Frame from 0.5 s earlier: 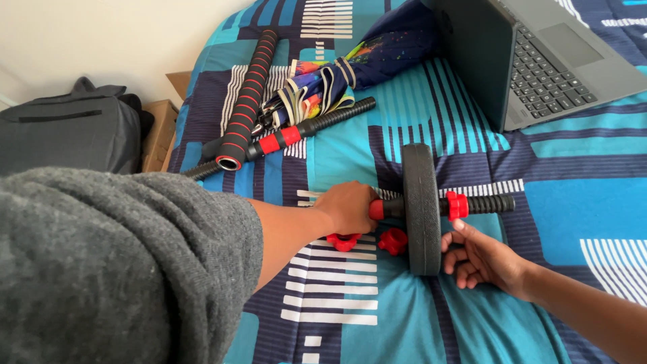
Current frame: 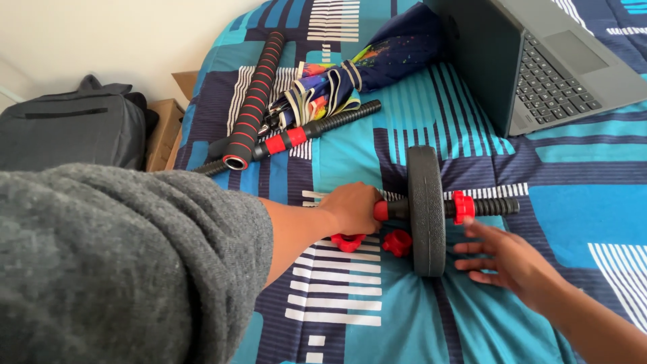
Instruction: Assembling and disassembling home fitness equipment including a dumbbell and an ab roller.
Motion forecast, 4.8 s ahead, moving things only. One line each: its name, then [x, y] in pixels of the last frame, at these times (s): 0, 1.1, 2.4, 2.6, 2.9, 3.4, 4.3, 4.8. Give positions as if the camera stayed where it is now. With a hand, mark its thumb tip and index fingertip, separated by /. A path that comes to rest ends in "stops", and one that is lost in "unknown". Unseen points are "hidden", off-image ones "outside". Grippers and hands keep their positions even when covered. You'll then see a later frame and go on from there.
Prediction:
red star-shaped collar nut: [463, 207] [467, 209] [471, 207] [472, 207] [472, 208] [472, 207] [475, 209] [478, 208]
right hand: [471, 225]/[462, 236] [475, 209]/[450, 236] [472, 206]/[444, 237] [470, 210]/[445, 240] [471, 224]/[450, 239] [473, 220]/[447, 237] [465, 230]/[444, 237] [466, 228]/[446, 238]

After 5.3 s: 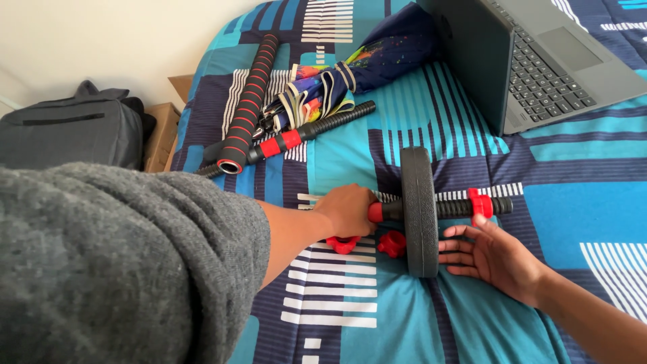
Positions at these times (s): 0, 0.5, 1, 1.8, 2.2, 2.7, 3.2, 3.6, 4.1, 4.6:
red star-shaped collar nut: [480, 205] [485, 206] [490, 206] [501, 205] [503, 204] [511, 203] [516, 180] stops
black round weight plate: [420, 212] [420, 212] [420, 212] [420, 212] [420, 212] [420, 212] [417, 212] [424, 202] [456, 200] [559, 282]
black and red dumbbell handle: [373, 212] [373, 212] [372, 212] [372, 212] [372, 212] [372, 211] [371, 212] [378, 214] [383, 215] [334, 182]
left hand: [368, 227]/[369, 216] [368, 227]/[370, 217] [367, 228]/[369, 216] [368, 227]/[369, 217] [368, 226]/[369, 217] [367, 226]/[370, 216] [367, 229]/[370, 217] [374, 231]/[374, 219] [376, 228]/[372, 221] [329, 196]/[329, 185]
right hand: [470, 221]/[445, 237] [468, 225]/[448, 239] [472, 224]/[451, 240] [480, 238]/[461, 240] [485, 226]/[457, 235] [483, 241]/[465, 236] [448, 227]/[431, 225] [397, 246]/[438, 212] [470, 220]/[512, 208] [601, 333]/[602, 326]

